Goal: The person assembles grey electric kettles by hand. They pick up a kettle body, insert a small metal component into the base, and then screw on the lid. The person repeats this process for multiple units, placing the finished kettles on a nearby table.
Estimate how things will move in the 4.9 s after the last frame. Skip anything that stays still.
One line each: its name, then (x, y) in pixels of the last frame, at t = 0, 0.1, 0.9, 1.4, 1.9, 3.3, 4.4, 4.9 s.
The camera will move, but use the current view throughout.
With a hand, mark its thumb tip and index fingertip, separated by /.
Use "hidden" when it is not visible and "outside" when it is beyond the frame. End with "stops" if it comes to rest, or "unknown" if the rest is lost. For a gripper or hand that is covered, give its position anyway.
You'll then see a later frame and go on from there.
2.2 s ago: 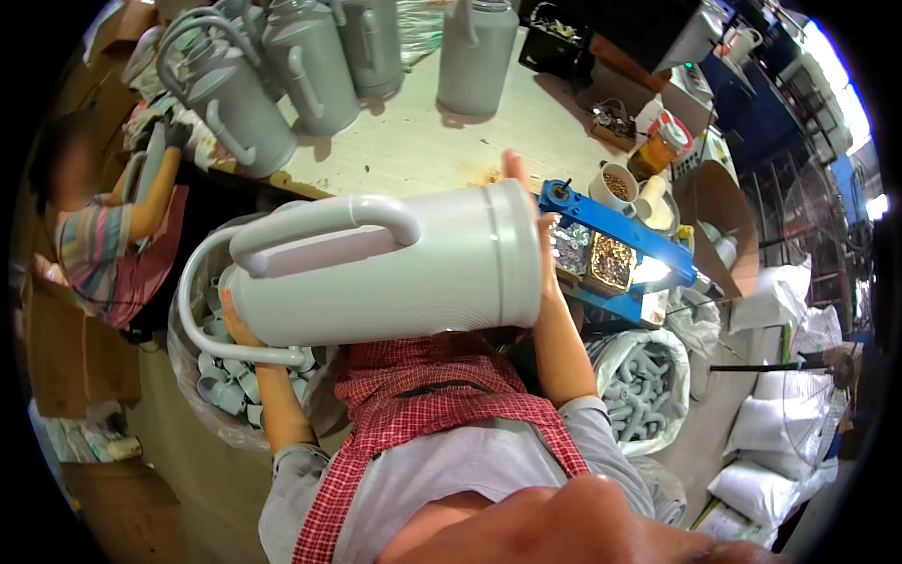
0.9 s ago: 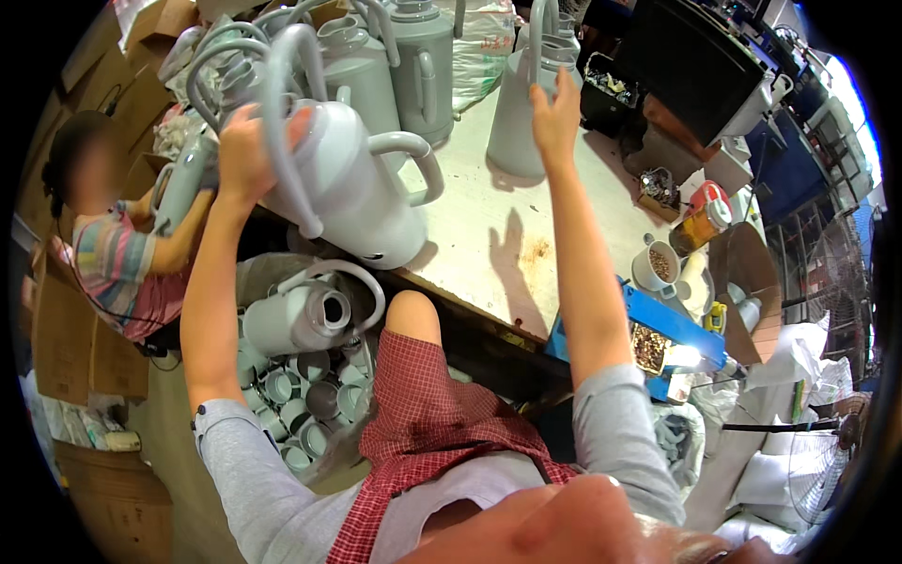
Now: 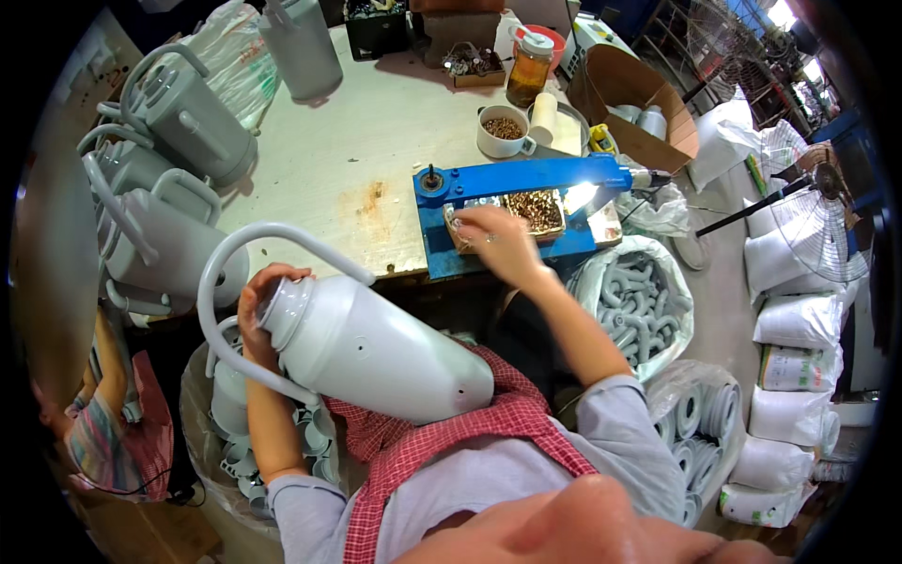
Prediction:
grey kettle body: (378, 350) (381, 351) (373, 344) (357, 335) (377, 332) (348, 323) (472, 169) (474, 167)
left hand: (242, 289)/(298, 278) (244, 284)/(296, 274) (263, 266)/(306, 267) (265, 260)/(302, 260) (272, 263)/(308, 260) (227, 363)/(243, 346) (371, 214)/(389, 221) (368, 212)/(388, 225)
right hand: (463, 230)/(460, 213) (529, 208)/(528, 198) (545, 216)/(545, 213) (437, 169)/(438, 164) (425, 172)/(443, 171) (449, 163)/(442, 148) (613, 193)/(606, 182) (613, 192)/(607, 181)

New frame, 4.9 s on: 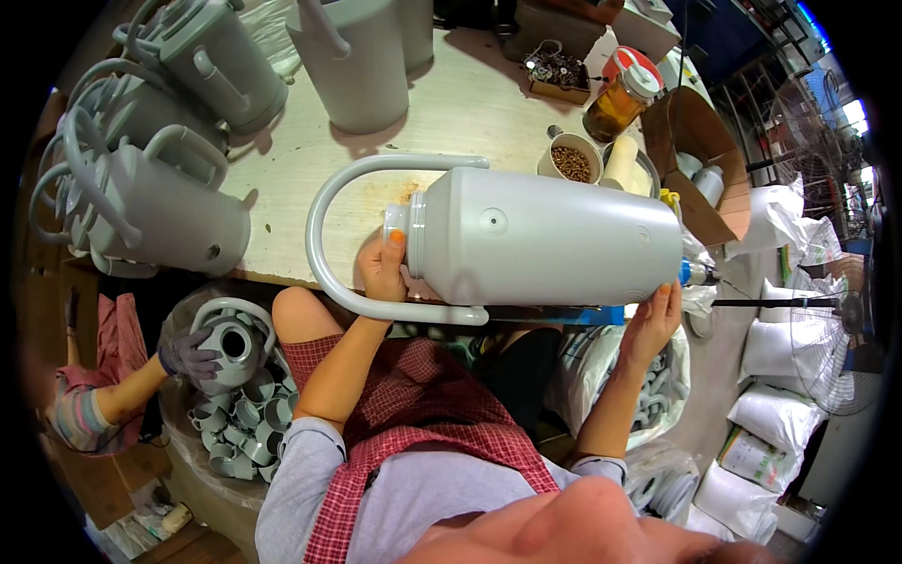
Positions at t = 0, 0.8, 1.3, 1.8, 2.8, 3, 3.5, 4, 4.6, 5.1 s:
grey kettle body: (538, 237) (503, 224) (523, 226) (542, 247) (485, 243) (483, 241) (489, 240) (491, 252) (339, 277) (330, 274)
curved grey plastic handle: hidden (632, 350) (672, 352) (694, 277) (536, 216) (537, 215) (538, 217) (499, 171) (239, 207) (265, 207)
left hand: (393, 232)/(412, 249) (342, 217)/(365, 218) (356, 212)/(384, 224) (403, 230)/(422, 246) (437, 245)/(431, 250) (436, 244)/(430, 254) (433, 243)/(430, 248) (347, 229)/(375, 228) (202, 358)/(221, 333) (206, 352)/(228, 332)
right hand: (665, 285)/(662, 267) (634, 351)/(638, 353) (653, 375)/(663, 361) (681, 300)/(704, 262) (530, 240)/(519, 197) (530, 239)/(520, 196) (526, 239)/(523, 204) (544, 242)/(562, 210) (580, 280)/(584, 271) (495, 218)/(497, 216)

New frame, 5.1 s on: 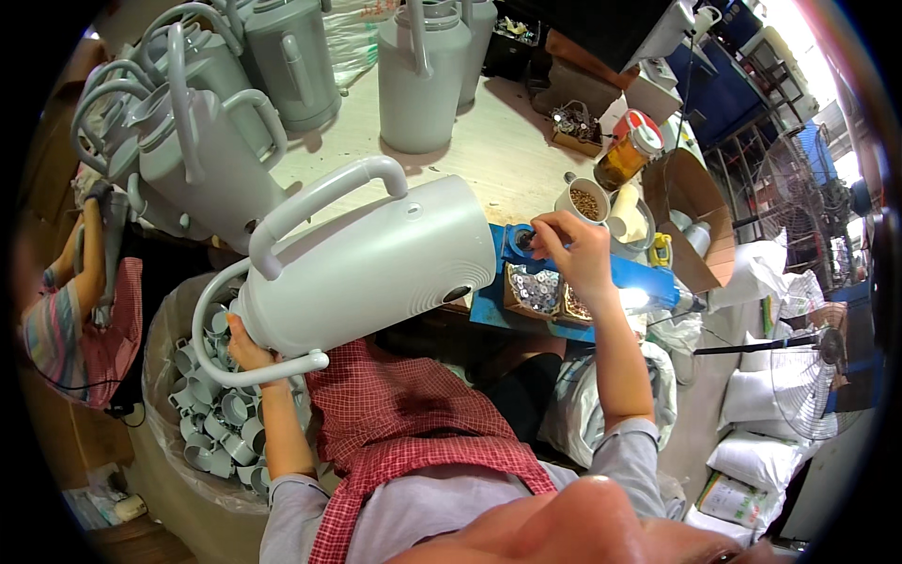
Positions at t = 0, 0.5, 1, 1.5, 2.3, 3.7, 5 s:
grey kettle body: (366, 268) (380, 274) (371, 271) (380, 272) (402, 269) (451, 259) (391, 220)
curved grey plastic handle: (318, 193) (325, 190) (307, 186) (321, 188) (356, 184) (467, 204) (350, 121)
left hand: (226, 318)/(250, 305) (229, 314)/(256, 299) (223, 318)/(245, 300) (233, 313)/(257, 300) (244, 287)/(269, 276) (299, 244)/(321, 271) (277, 256)/(271, 238)
right hand: (537, 226)/(537, 227) (533, 226)/(532, 223) (530, 280)/(529, 274) (562, 264)/(564, 255) (562, 256)/(557, 232) (546, 231)/(542, 200) (657, 506)/(669, 509)

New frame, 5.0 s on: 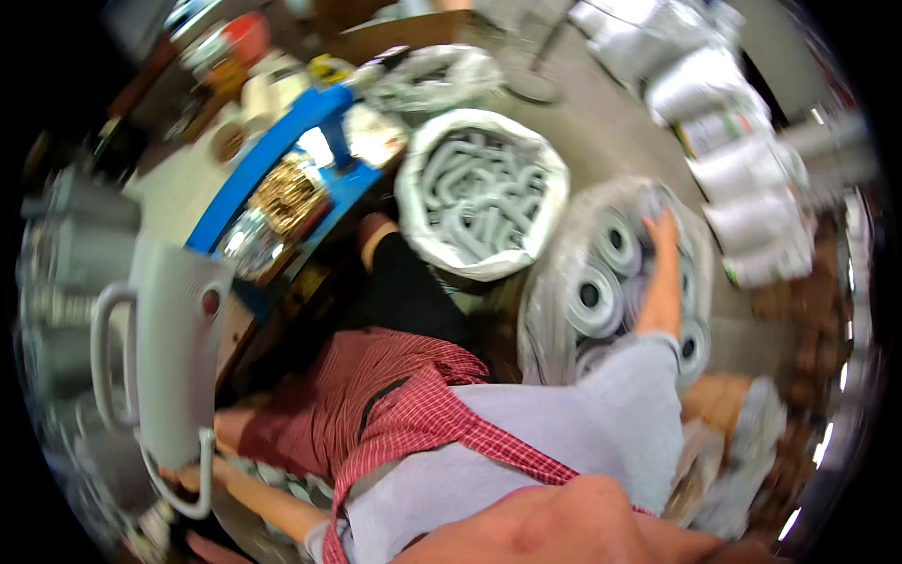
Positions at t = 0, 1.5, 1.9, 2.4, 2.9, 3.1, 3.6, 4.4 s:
grey kettle body: (179, 345) (207, 472) (190, 514) (163, 479) (196, 457) (175, 490) (159, 521) (84, 426)
curved grey plastic handle: (101, 355) (162, 455) (173, 494) (149, 438) (149, 479) (137, 472) (139, 478) (90, 394)
round grey kettle base cap: (651, 209) (180, 383) (151, 380) (173, 379) (183, 334) (158, 377) (185, 467) hidden
left hand: (173, 451)/(166, 446) (243, 536)/(234, 513) outside (165, 561)/(176, 552) (218, 558)/(208, 540) (215, 557)/(210, 538) (150, 543)/(172, 551) (160, 514)/(155, 501)
right hand: (638, 211)/(652, 200) (244, 416)/(179, 379) (172, 403)/(158, 368) (125, 354)/(111, 335) (98, 343)/(86, 316) (115, 385)/(96, 351) (167, 408)/(143, 376) (98, 393)/(95, 373)

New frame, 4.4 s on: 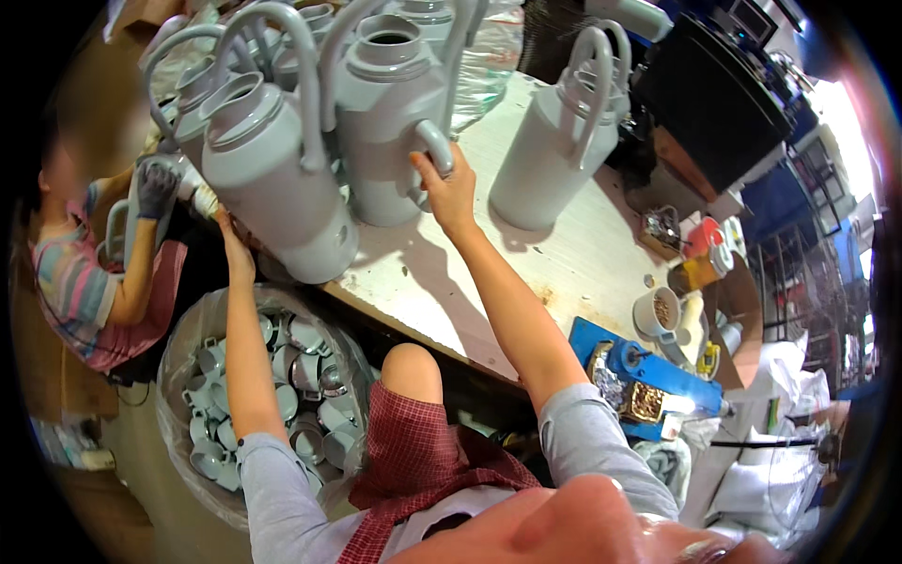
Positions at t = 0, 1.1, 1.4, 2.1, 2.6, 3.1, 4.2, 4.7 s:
grey kettle body: (554, 155) (446, 428) (454, 432) (421, 397) (415, 372) (413, 358) (596, 360) (606, 370)
curved grey plastic handle: (437, 148) (450, 169) stops
left hand: (229, 208)/(240, 192) (504, 393)/(527, 383) (516, 438)/(536, 391) (285, 375)/(318, 324) (280, 369)/(306, 330) (280, 358)/(307, 330) (541, 343)/(528, 293) (575, 345)/(560, 302)
right hand: (430, 159)/(446, 151) (643, 396)/(650, 390) (642, 389)/(645, 387) (646, 349)/(644, 346) (632, 383)/(638, 372) (615, 395)/(615, 390) (696, 415)/(691, 402) (702, 420)/(698, 408)

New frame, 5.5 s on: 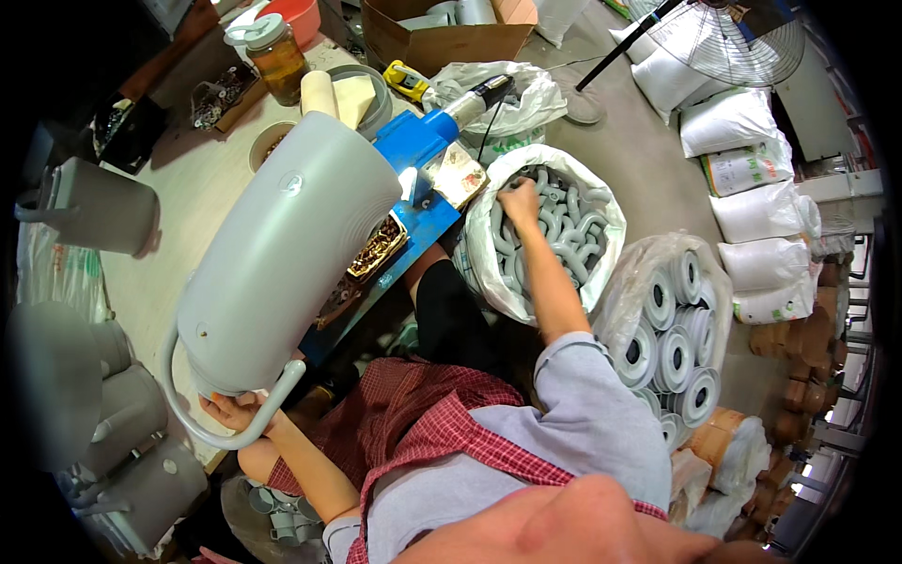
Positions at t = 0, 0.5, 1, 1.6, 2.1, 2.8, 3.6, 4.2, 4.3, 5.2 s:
grey kettle body: (286, 251) (326, 244) (264, 298) (263, 298) (248, 326) (246, 327) (263, 308) (272, 290) (263, 287) (232, 399)
curved grey plastic handle: (513, 190) (478, 206) (217, 245) (199, 231) (214, 291) (209, 289) (219, 280) (214, 254) (200, 256) (151, 418)
left hand: (219, 390)/(202, 383) (236, 363)/(240, 341) (249, 360)/(240, 329) (244, 359)/(240, 332) (247, 354)/(239, 331) (250, 355)/(238, 327) (264, 340)/(245, 318) (219, 347)/(248, 328) (211, 353)/(240, 333) (225, 521)/(213, 491)
right hand: (504, 189)/(527, 183) (471, 228)/(457, 176) (293, 304)/(251, 332) (213, 248)/(189, 224) (226, 312)/(207, 279) (219, 312)/(210, 277) (228, 307)/(223, 268) (225, 307)/(217, 239) (216, 316)/(204, 248) (363, 234)/(363, 223)

